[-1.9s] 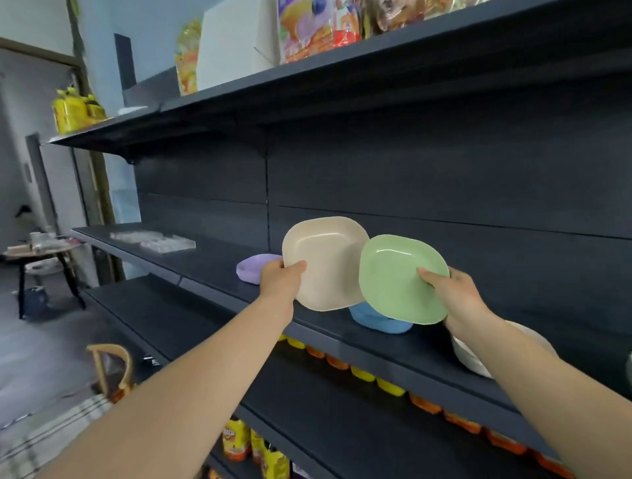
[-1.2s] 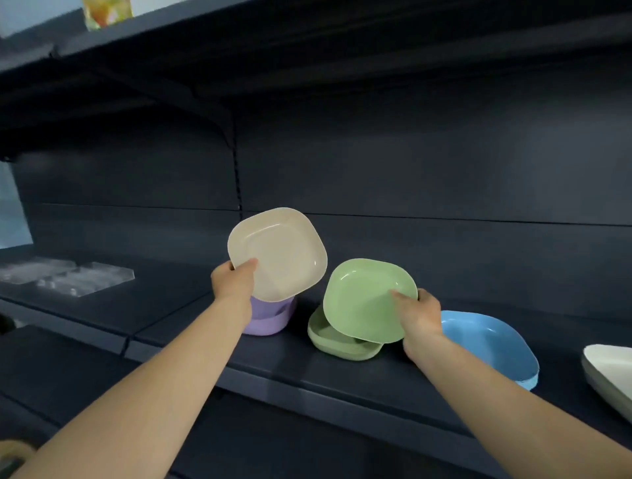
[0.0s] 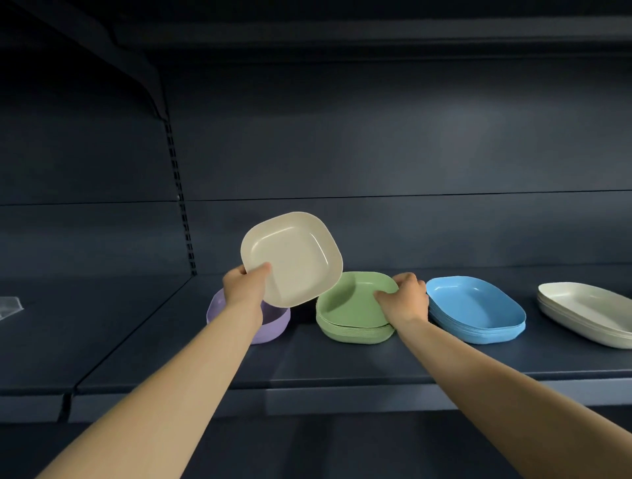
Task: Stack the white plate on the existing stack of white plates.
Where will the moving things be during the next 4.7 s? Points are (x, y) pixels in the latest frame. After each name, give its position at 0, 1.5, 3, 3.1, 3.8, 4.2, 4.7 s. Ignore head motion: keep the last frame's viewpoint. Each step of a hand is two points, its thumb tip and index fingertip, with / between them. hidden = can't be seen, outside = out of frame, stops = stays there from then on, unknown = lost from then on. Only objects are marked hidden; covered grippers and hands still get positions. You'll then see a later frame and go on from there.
cream white square plate: (291, 258) (577, 307) (551, 296) stops
green square plate: (357, 300) (444, 293) hidden hidden hidden hidden hidden
left hand: (268, 265)/(265, 264) (570, 306)/(564, 287) outside outside outside outside outside
right hand: (380, 292)/(392, 282) (608, 292)/(582, 269) outside outside outside outside outside

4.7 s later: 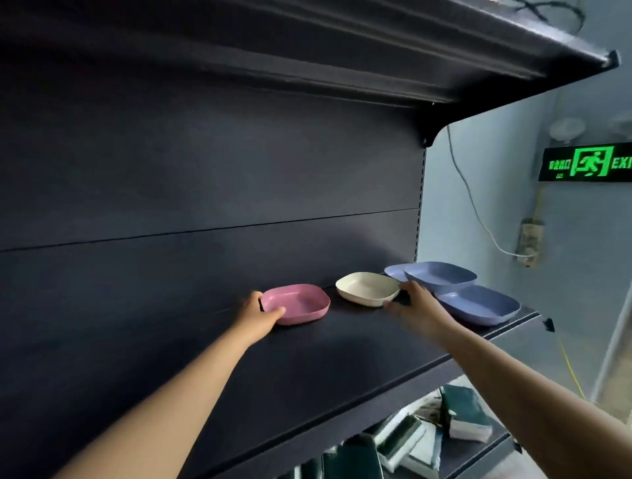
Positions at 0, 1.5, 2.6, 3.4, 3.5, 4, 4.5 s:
pink square plate: (295, 303) (261, 285) outside outside outside stops
cream white square plate: (367, 288) (328, 280) (34, 362) outside outside outside hidden
left hand: (282, 307)/(266, 296) (253, 290)/(251, 298) outside outside outside outside unknown
right hand: (379, 303)/(389, 291) (340, 278)/(341, 275) (31, 383)/(58, 369) (8, 380)/(27, 369) outside/(3, 357) outside unknown

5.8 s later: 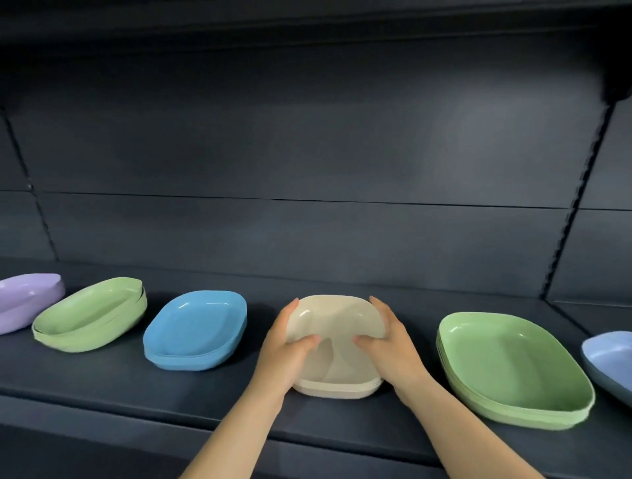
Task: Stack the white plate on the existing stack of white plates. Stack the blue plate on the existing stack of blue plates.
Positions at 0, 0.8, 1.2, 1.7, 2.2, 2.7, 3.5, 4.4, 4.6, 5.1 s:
left hand: (316, 336)/(304, 294) outside outside outside outside outside outside outside outside outside
right hand: (353, 336)/(366, 297) outside unknown

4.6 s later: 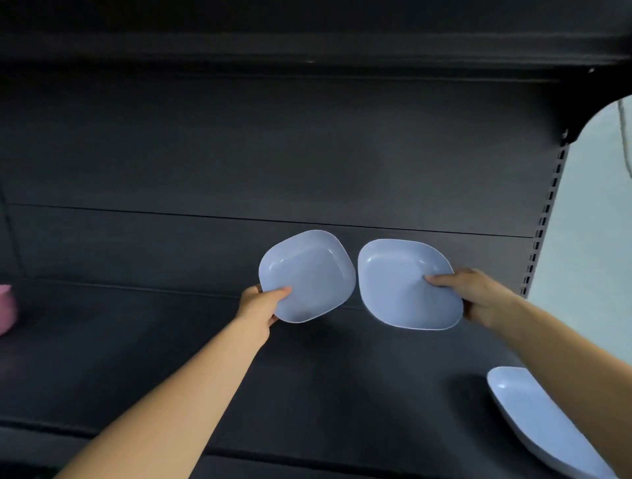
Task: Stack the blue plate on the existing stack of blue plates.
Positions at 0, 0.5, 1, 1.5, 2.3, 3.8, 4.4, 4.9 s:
periwinkle blue square plate: (410, 283) (138, 285) outside outside outside hidden hidden hidden
periwinkle blue square plate: (307, 276) (2, 284) outside outside outside outside stops
left hand: (290, 289)/(281, 282) outside outside outside outside outside outside (24, 372)/(76, 307)
right hand: (423, 280)/(423, 282) (170, 277)/(183, 268) outside outside outside outside outside (91, 409)/(148, 326)

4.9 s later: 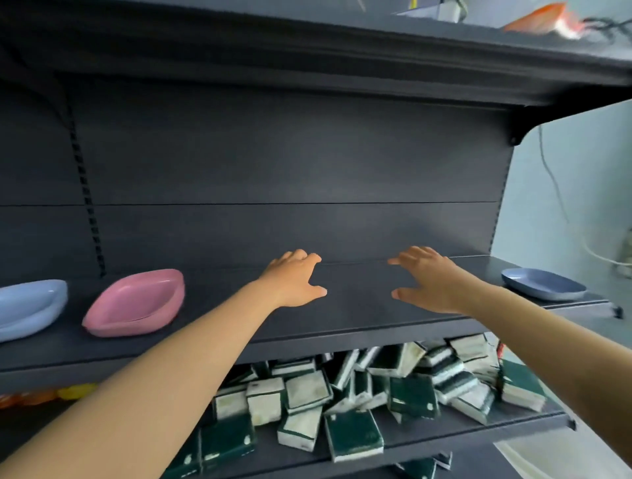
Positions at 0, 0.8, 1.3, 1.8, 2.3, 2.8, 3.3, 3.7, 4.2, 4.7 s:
periwinkle blue square plate: (543, 283) (543, 283) (528, 283) (470, 258) (265, 313) outside (9, 297) (26, 310) (31, 305) (31, 305)
left hand: (328, 287)/(321, 255) (513, 271)/(494, 255) (521, 272)/(494, 271) (460, 266)/(442, 243) (235, 317)/(248, 290) outside outside outside (10, 280)/(10, 252) (133, 276)/(137, 263)
right hand: (389, 290)/(385, 253) (569, 270)/(564, 254) (533, 272)/(528, 267) (477, 258)/(468, 235) (286, 297)/(274, 292) (23, 290)/outside (31, 284)/(41, 278) (52, 303)/(48, 301) (72, 276)/(99, 252) (158, 284)/(175, 267)

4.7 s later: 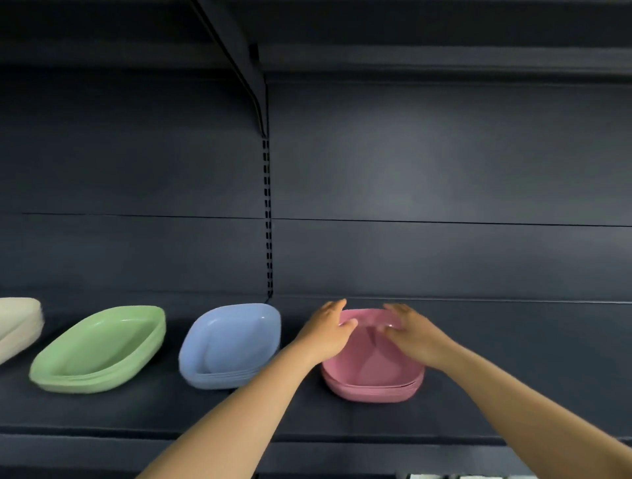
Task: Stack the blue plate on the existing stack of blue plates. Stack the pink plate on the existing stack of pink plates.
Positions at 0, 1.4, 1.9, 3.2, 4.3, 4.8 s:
pink square plate: (373, 349) outside outside outside stops
stack of pink plates: (373, 391) outside outside outside outside outside
left hand: (357, 316)/(344, 295) (631, 366)/(609, 318) outside outside outside (536, 316)/(512, 275)
right hand: (380, 326)/(383, 302) outside outside outside outside (599, 312)/(567, 272)

